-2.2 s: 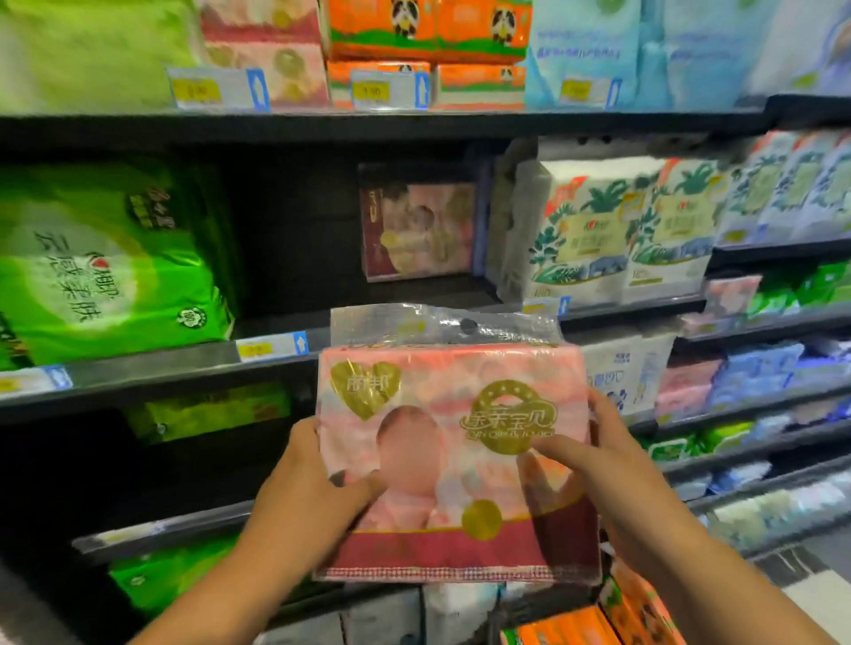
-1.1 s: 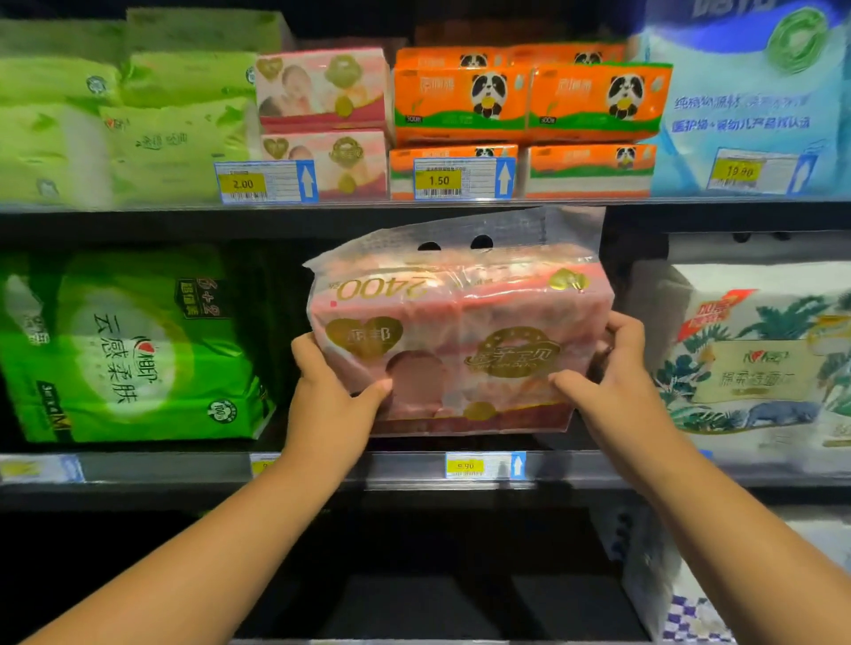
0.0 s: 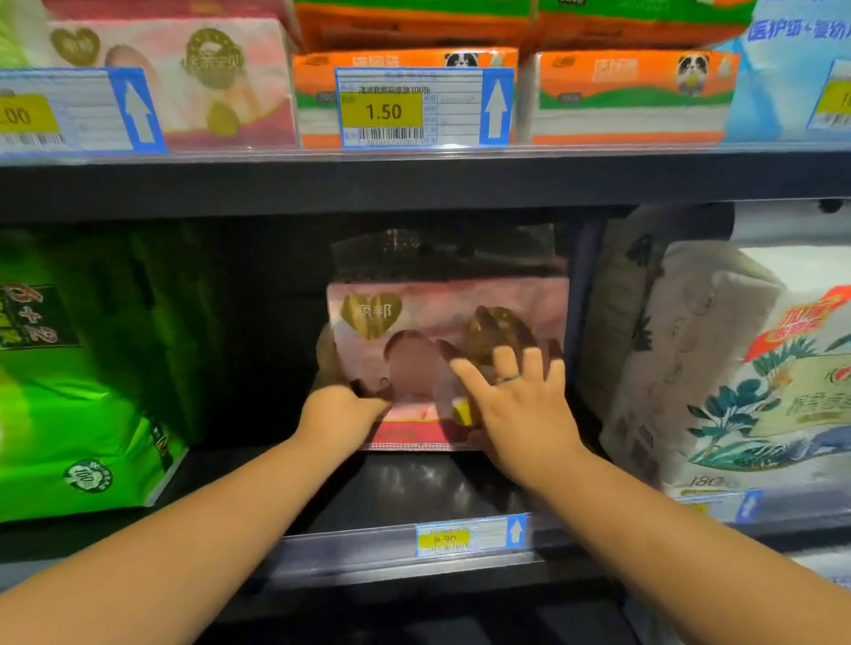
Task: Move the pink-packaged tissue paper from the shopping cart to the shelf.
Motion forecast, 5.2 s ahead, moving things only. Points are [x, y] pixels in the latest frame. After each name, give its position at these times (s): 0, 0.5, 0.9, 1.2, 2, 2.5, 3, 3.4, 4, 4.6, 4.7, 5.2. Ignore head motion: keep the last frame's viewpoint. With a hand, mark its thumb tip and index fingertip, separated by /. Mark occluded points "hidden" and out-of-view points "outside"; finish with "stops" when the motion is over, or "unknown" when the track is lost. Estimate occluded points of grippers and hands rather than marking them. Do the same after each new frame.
pink tissue multipack: [448, 356] [480, 338] [485, 339] [490, 339] [507, 387] stops
left hand: [391, 390]/[358, 396] [435, 369]/[376, 308] unknown
right hand: [495, 434]/[473, 362] [480, 421]/[509, 370] unknown

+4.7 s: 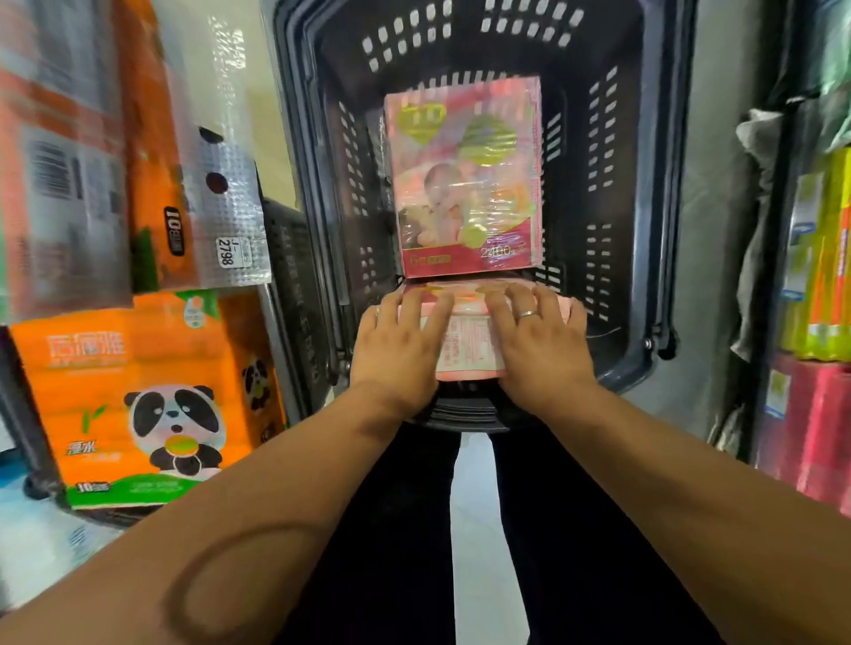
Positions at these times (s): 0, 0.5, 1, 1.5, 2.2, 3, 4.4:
pink tissue multipack: [471, 330] [445, 353] hidden hidden hidden hidden hidden
left hand: [438, 355]/[443, 283] [439, 432]/[363, 240] unknown
right hand: [502, 361]/[494, 286] [498, 408]/[443, 214] unknown

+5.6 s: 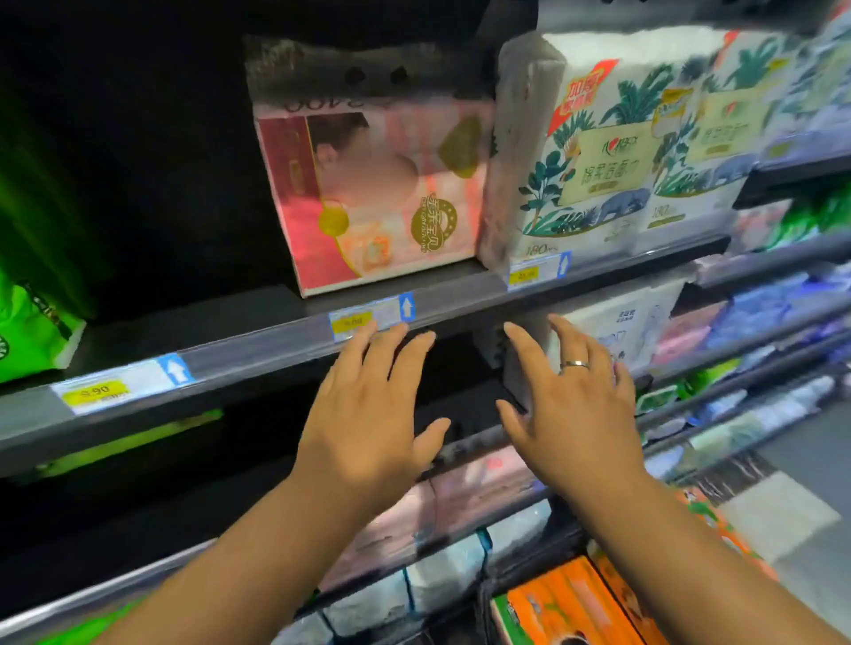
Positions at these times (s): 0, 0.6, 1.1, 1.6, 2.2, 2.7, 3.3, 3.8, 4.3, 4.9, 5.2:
left hand: [446, 416]/[418, 331] outside outside outside outside outside outside outside outside outside outside
right hand: [502, 408]/[517, 326] outside outside outside outside outside outside outside outside outside outside/[535, 602]

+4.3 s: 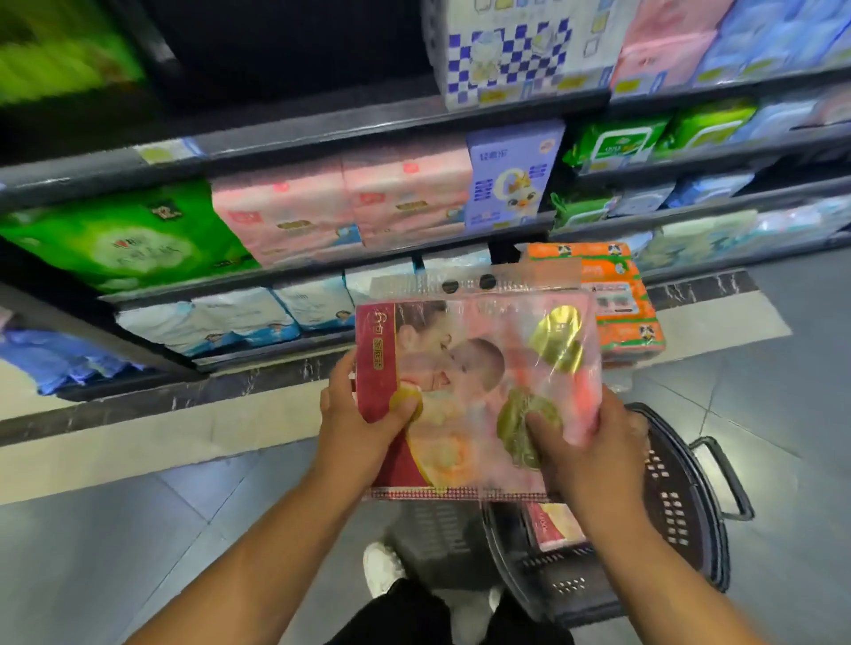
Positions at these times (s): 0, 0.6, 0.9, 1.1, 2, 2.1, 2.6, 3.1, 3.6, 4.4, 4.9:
pink tissue multipack: [476, 394] [186, 260] outside outside outside outside outside outside outside outside outside
left hand: [407, 389]/[357, 343] [0, 251]/outside outside outside outside outside outside outside outside outside outside
right hand: [520, 416]/[567, 389] [200, 271]/[239, 188] [34, 19]/outside outside outside outside outside outside outside outside outside

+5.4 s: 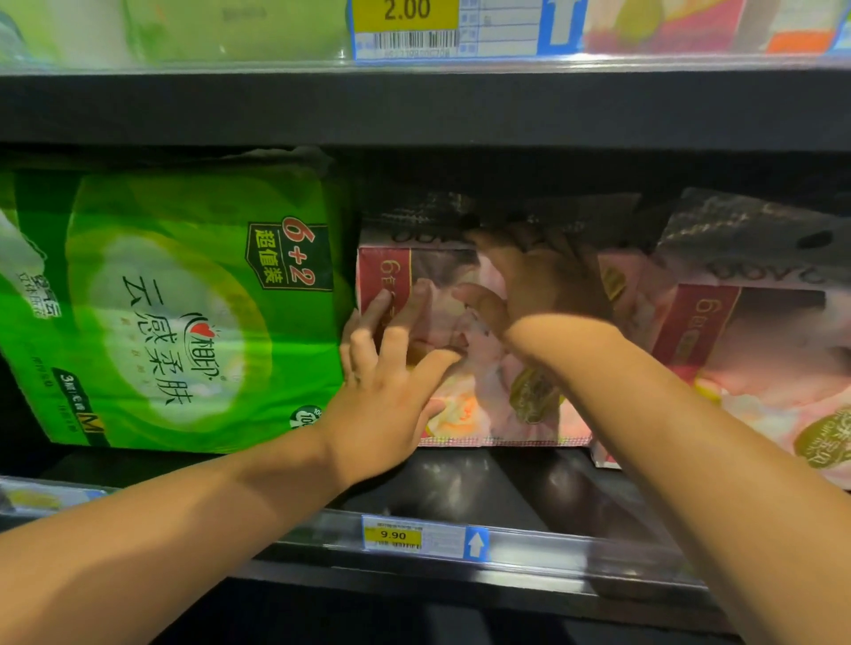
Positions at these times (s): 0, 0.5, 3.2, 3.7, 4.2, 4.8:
pink tissue multipack: [495, 343] [483, 345] hidden hidden [483, 288] [481, 286]
left hand: [435, 403]/[448, 350] [446, 367]/[393, 303] unknown
right hand: [463, 273]/[471, 213] [469, 280]/[485, 227] unknown

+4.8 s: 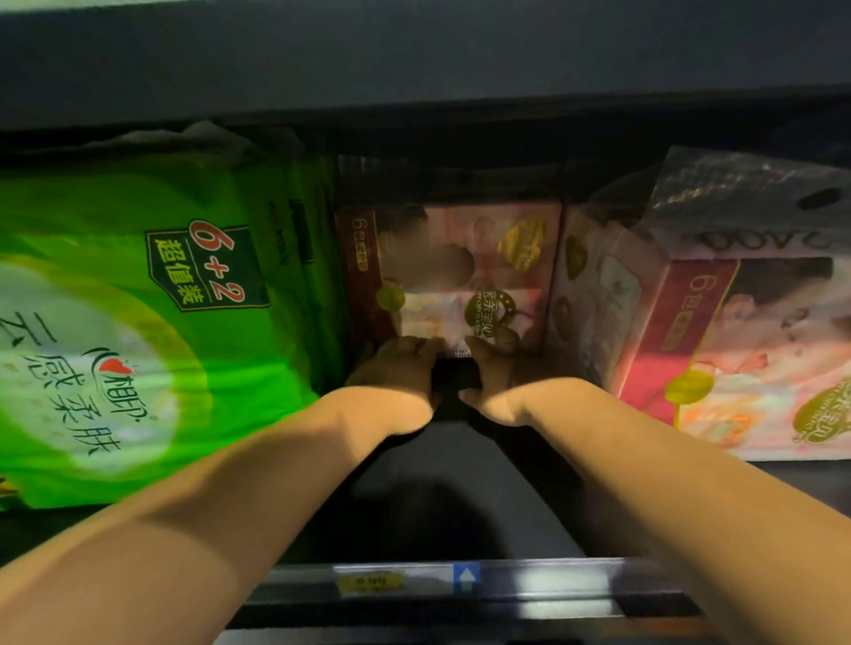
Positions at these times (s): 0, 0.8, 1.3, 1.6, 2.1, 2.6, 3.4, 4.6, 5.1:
pink tissue multipack: [449, 277] [495, 380] hidden hidden hidden hidden hidden hidden hidden
left hand: [437, 392]/[438, 333] outside unknown
right hand: [460, 391]/[470, 335] outside unknown

